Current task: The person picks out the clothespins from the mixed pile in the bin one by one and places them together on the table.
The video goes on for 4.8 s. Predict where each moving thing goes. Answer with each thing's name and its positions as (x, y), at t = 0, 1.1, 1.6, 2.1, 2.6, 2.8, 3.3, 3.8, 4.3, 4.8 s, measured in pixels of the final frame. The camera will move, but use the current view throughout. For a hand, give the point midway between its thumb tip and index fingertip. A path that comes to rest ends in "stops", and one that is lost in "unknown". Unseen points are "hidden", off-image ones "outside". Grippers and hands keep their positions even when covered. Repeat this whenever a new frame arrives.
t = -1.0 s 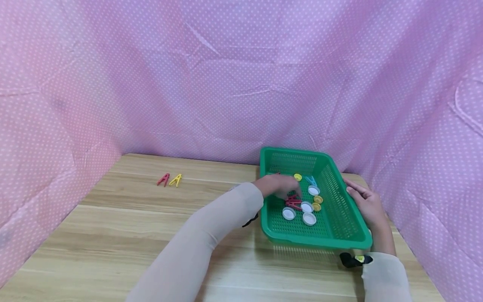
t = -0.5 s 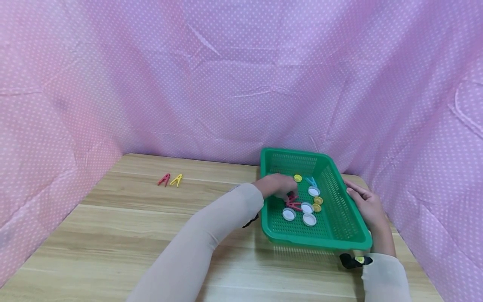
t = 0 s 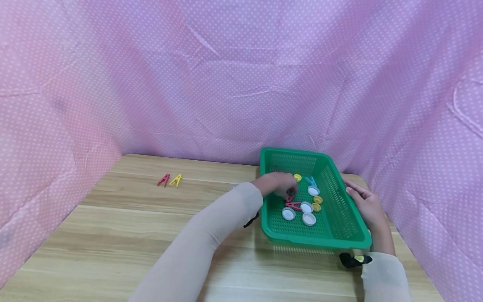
red clothespin: (289, 199) (288, 199) (292, 192) (287, 181) (276, 171) (271, 166) (254, 163) (236, 167) (216, 174) (197, 174)
left hand: (290, 201) (283, 200) (286, 194) (285, 185) (276, 174) (270, 169) (251, 168) (234, 172) (215, 177) (197, 179)

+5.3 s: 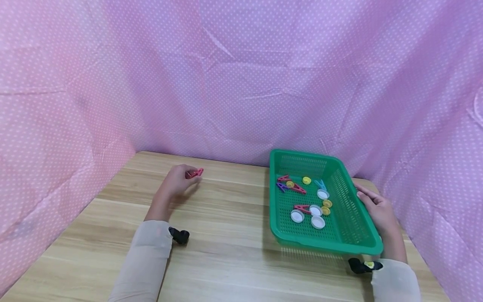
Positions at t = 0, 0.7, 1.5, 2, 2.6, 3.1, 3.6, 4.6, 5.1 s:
red clothespin: (196, 173) (197, 178) (197, 182) stops
left hand: (196, 176) (197, 185) (197, 190) (197, 191) (199, 182) (215, 175) (239, 172) (296, 198) (305, 207)

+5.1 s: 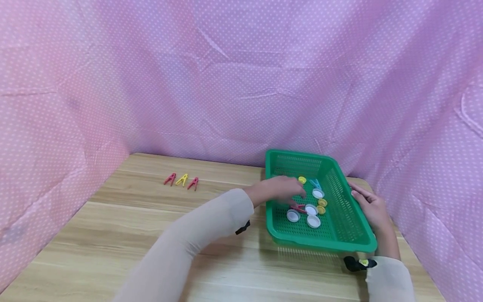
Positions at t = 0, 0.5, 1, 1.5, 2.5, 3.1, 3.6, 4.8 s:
red clothespin: (299, 208) (300, 210) (297, 209) (297, 207) (299, 205) (299, 205) (299, 205) (298, 190)
left hand: (301, 206) (303, 212) (300, 217) (302, 215) (298, 209) (298, 207) (297, 209) (296, 194)

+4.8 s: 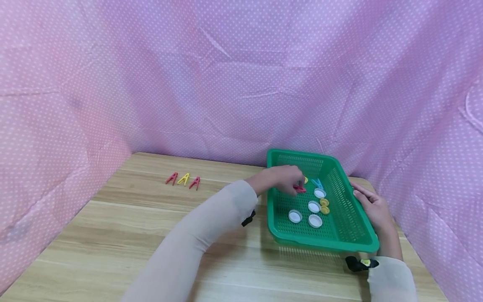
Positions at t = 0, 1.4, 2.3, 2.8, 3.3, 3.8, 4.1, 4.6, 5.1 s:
red clothespin: (300, 190) (240, 170) (214, 176) (210, 181) stops
left hand: (297, 193) (237, 173) (212, 180) (207, 189) (208, 188) (207, 191) (207, 191) (206, 188) (218, 170)

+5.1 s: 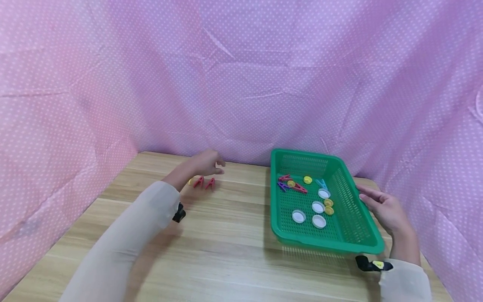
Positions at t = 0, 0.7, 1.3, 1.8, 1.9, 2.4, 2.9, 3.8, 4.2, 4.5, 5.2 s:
red clothespin: (300, 189) (300, 189) (300, 189) (300, 189) (300, 189) (300, 189) (301, 191) (307, 205) stops
left hand: (222, 171) (260, 164) (289, 172) (297, 182) (297, 183) (292, 186) (294, 192) (302, 204) (308, 203) (308, 207) (306, 208)

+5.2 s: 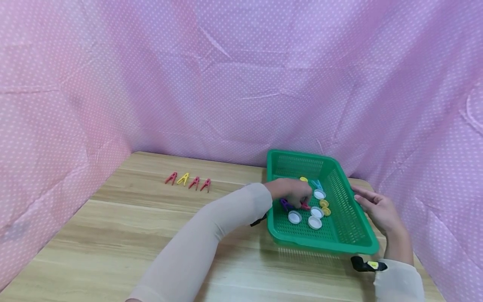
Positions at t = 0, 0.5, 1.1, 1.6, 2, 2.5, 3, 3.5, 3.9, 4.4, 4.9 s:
red clothespin: (304, 206) (305, 197) (298, 181) (278, 174) (254, 172) (226, 173) (197, 175) (179, 178) (167, 181) (163, 185) (164, 188)
left hand: (302, 209) (303, 200) (295, 184) (274, 176) (250, 176) (221, 177) (193, 180) (175, 184) (165, 186) (160, 191) (161, 195)

